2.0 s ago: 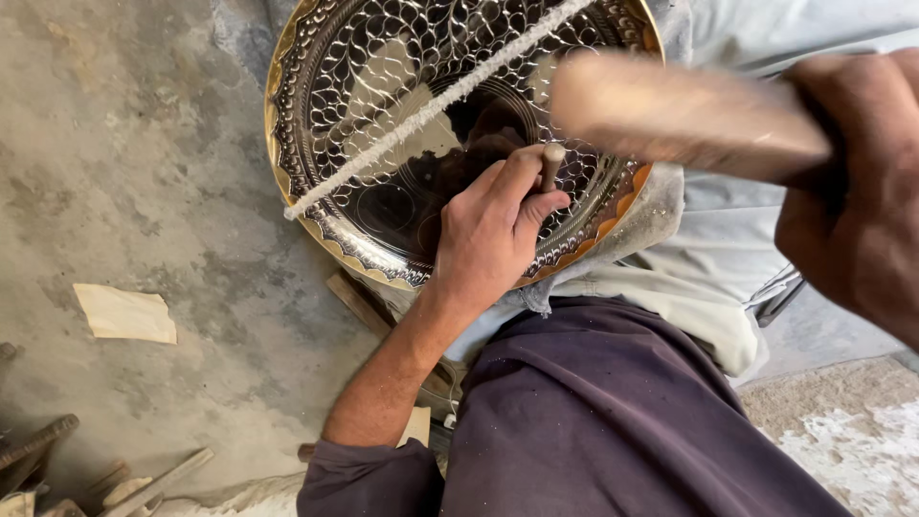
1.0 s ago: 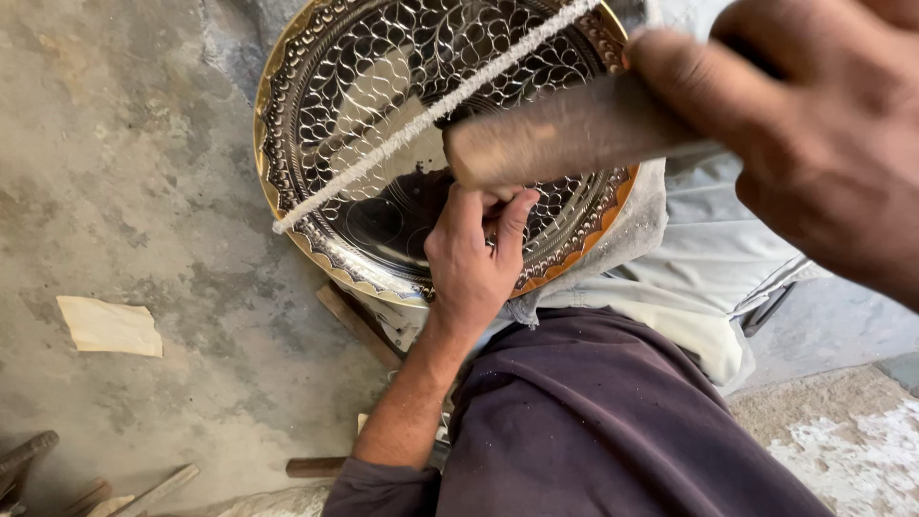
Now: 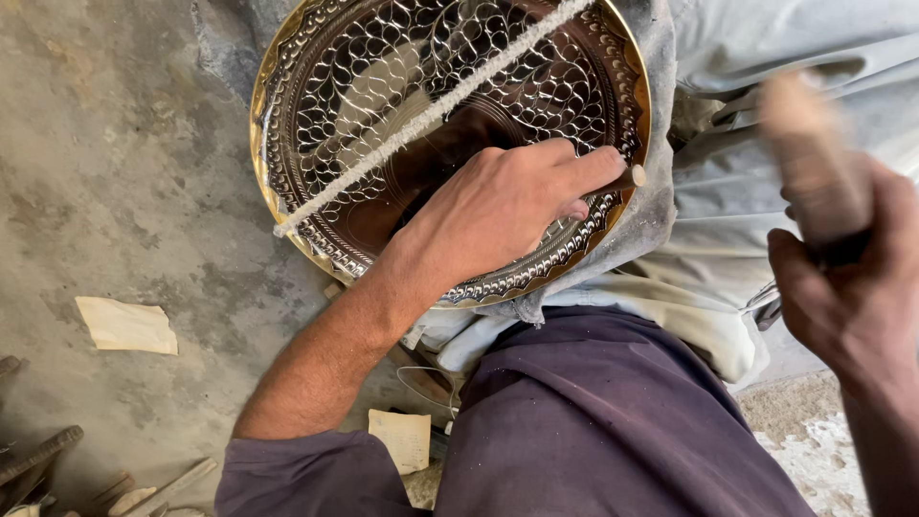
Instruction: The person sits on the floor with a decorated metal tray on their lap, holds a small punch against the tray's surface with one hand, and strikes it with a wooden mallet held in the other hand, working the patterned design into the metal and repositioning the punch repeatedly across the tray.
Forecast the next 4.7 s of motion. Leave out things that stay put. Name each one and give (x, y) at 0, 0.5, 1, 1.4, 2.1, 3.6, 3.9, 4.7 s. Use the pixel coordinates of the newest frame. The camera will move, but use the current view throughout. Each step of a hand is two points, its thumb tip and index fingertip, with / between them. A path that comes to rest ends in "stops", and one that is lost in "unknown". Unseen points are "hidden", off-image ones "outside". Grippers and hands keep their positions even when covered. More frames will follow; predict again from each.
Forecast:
wooden mallet: (818, 180) (776, 166) (673, 92) (733, 117) (628, 46) (584, 150) (628, 104) (549, 75)
small engraving punch: (620, 180) (609, 178) (516, 182) (465, 204) (502, 176) hidden (442, 207) (478, 174)
left hand: (586, 198)/(611, 165) (557, 191)/(602, 164) (540, 199)/(520, 175) (509, 198)/(485, 201) (531, 193)/(510, 180) (517, 197)/(500, 188) (482, 199)/(459, 201) (513, 189)/(490, 181)
right hand: (792, 228)/(827, 173) (759, 210)/(785, 152) (768, 130)/(724, 58) (802, 115)/(753, 47) (761, 97)/(669, 38) (738, 132)/(667, 76) (708, 94)/(651, 46) (697, 104)/(618, 39)

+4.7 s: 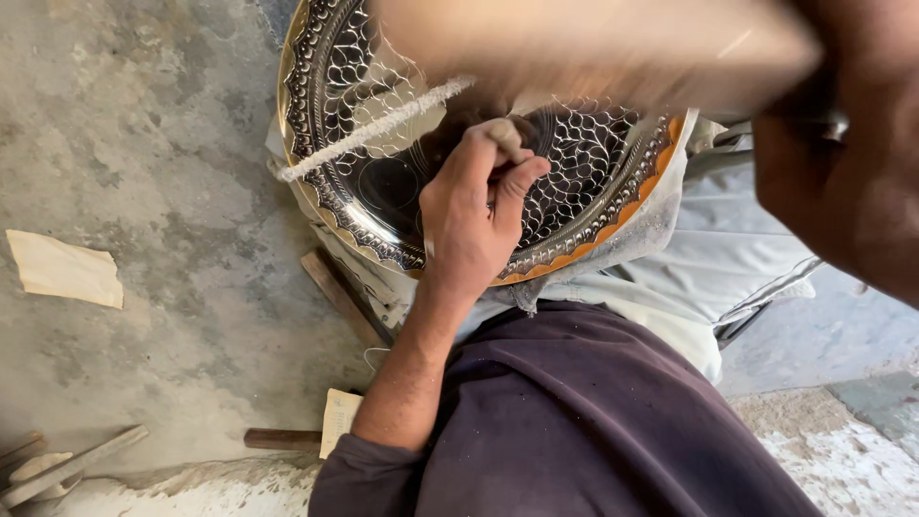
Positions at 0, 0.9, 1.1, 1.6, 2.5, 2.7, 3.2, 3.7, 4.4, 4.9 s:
wooden mallet: (617, 46) (842, 198) (766, 114) (639, 81) (770, 154) (845, 168) (594, 117) (443, 231) (536, 191) (628, 87)
small engraving punch: (510, 145) (591, 131) (601, 137) (511, 148) (546, 157) (565, 151) (498, 180) hidden hidden (502, 146)
left hand: (543, 165)/(519, 154) (576, 162)/(588, 112) (570, 161)/(582, 124) (540, 169)/(518, 151) (554, 185)/(550, 135) (558, 185)/(565, 138) (522, 183)/(496, 174) (504, 235)/(497, 249) (504, 192)/(478, 176) (539, 159)/(510, 132)
right hand: (756, 96)/(699, 17) (833, 174)/(823, 112) (824, 158)/(802, 101) (784, 132)/(746, 75) (788, 195)/(778, 142) (786, 189)/(782, 136) (705, 130)/(647, 66) (552, 181)/(498, 109) (657, 151)/(627, 104) (786, 117)/(766, 72)

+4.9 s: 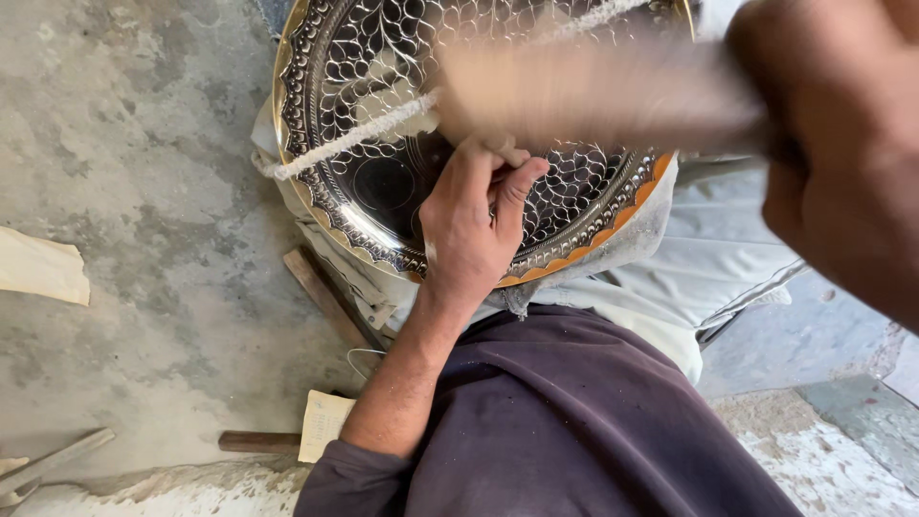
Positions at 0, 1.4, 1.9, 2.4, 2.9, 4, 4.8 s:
wooden mallet: (632, 95) (832, 97) (867, 159) (800, 126) (786, 167) (644, 324) (644, 324)
small engraving punch: (504, 149) (562, 159) (642, 178) (576, 168) (623, 194) (266, 208) (53, 135)
decorated round metal tray: (482, 106) (482, 106) (482, 106) (482, 106) (482, 106) (479, 123) (495, 147)
left hand: (540, 163)/(512, 135) (588, 186)/(569, 154) (599, 189)/(643, 159) (591, 198)/(586, 156) (584, 196)/(624, 177) (304, 200)/(272, 180) (68, 69)/(76, 50)
right hand: (784, 131)/(768, 86) (834, 156)/(842, 93) (783, 239)/(789, 208) (820, 179)/(847, 124) (803, 210)/(816, 161) (652, 235)/(663, 201) (708, 144)/(691, 141)

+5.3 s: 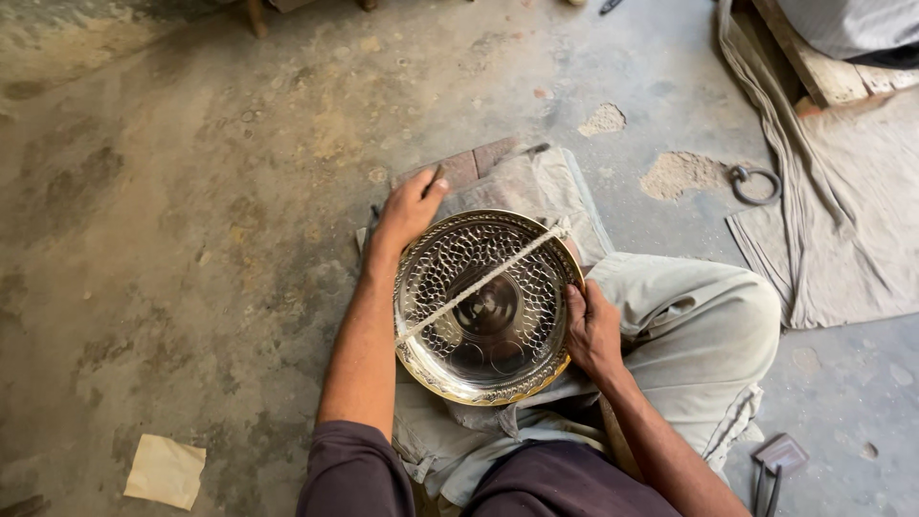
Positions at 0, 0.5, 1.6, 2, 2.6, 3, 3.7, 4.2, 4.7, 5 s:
wooden mallet: (617, 435) (617, 435) (641, 427) (705, 359) (685, 350) (633, 352) (617, 342) (630, 306) (580, 312) (575, 299)
small engraving punch: (432, 180) (426, 195) (424, 365) (532, 310) (553, 321) (548, 323) (531, 323) (527, 323) (509, 327) (502, 327)
left hand: (469, 158)/(463, 153) (448, 173)/(443, 180) (452, 373)/(435, 358) (533, 330)/(536, 299) (538, 337)/(552, 312) (533, 340)/(544, 313) (523, 338)/(534, 314) (514, 335)/(525, 314) (510, 339)/(510, 312) (508, 344)/(501, 317)
right hand: (567, 276)/(570, 289) (558, 302)/(585, 270) (607, 401)/(622, 345) (677, 413)/(686, 368) (643, 387)/(665, 357) (639, 380)/(656, 348) (633, 365)/(636, 331) (630, 345)/(631, 313) (611, 326)/(612, 295) (606, 323)/(601, 289)

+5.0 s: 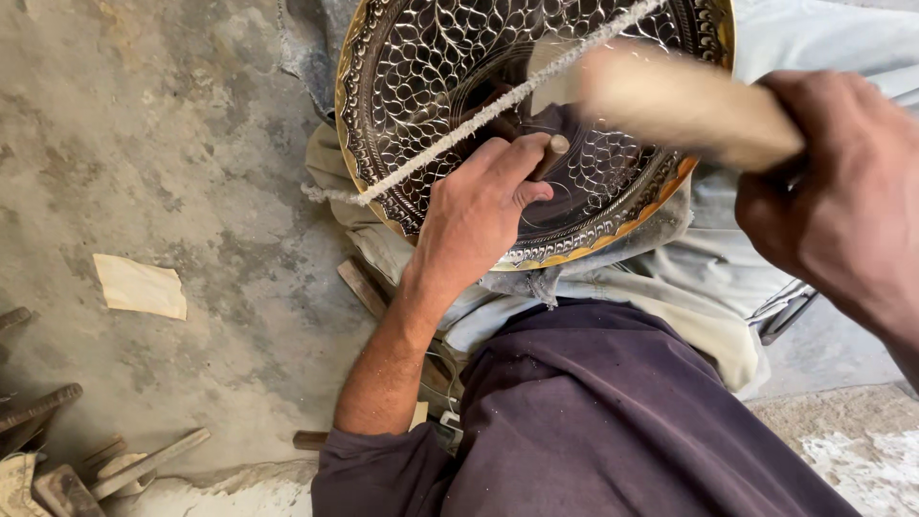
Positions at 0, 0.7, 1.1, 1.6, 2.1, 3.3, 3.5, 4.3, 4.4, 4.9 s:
wooden mallet: (711, 115) (616, 132) (627, 178) (771, 103) (810, 95) hidden hidden (849, 62) (762, 56) (618, 119)
small engraving punch: (549, 158) (504, 188) (434, 216) (324, 206) (292, 226) (325, 326) (385, 321) (496, 215) (495, 213) (510, 209)
left hand: (555, 187)/(550, 140) (529, 192)/(500, 178) (478, 213)/(456, 209) (350, 214)/(316, 188) (329, 218)/(295, 204) (363, 312)/(324, 300) (411, 315)/(390, 299) (526, 209)/(502, 211) (526, 208)/(502, 209) (531, 203)/(508, 201)
right hand: (755, 163)/(770, 92) (736, 140)/(701, 76) (753, 180)/(723, 106) (674, 192)/(731, 145) (757, 150)/(812, 99) (643, 159)/(688, 103) (627, 174)/(642, 127) (800, 148)/(847, 97) (796, 121)/(826, 50) (665, 99)/(589, 48)

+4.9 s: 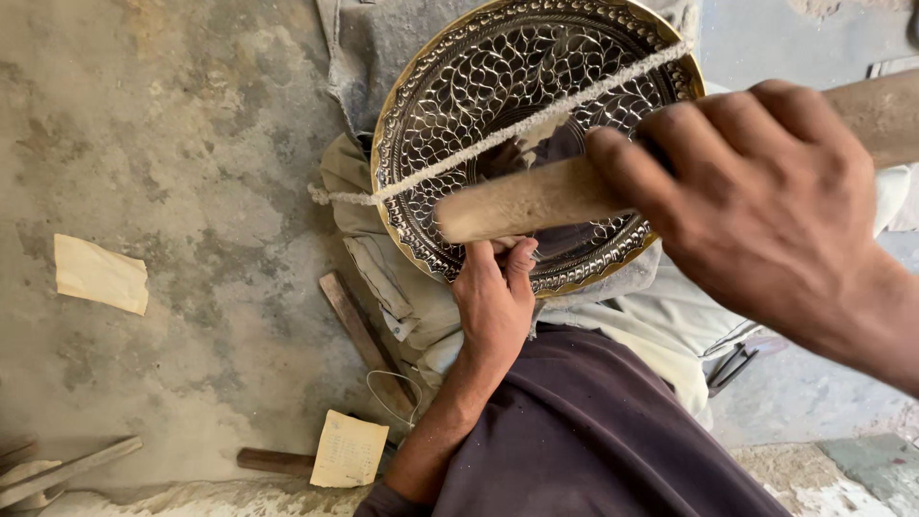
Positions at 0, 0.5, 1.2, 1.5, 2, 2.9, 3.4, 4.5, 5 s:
wooden mallet: (617, 180) (693, 177) (758, 268) (793, 273) (709, 201) (739, 217) (584, 180) (587, 176) (682, 214)
small engraving punch: (510, 241) (557, 217) (574, 216) (597, 232) (569, 220) (569, 229) (498, 224) (499, 224) (539, 215)
left hand: (529, 239)/(508, 234) (569, 239)/(559, 214) (574, 237)/(589, 202) (573, 247)/(607, 216) (566, 243)/(574, 206) (545, 239)/(568, 211) (517, 236)/(496, 221) (524, 236)/(500, 222) (548, 235)/(539, 203)
right hand: (655, 169)/(602, 122) (758, 221)/(737, 160) (726, 317)/(767, 280) (724, 311)/(790, 265) (717, 261)/(725, 199) (717, 277)/(730, 204) (672, 201)/(611, 145) (687, 187)/(634, 131) (759, 236)/(728, 183)

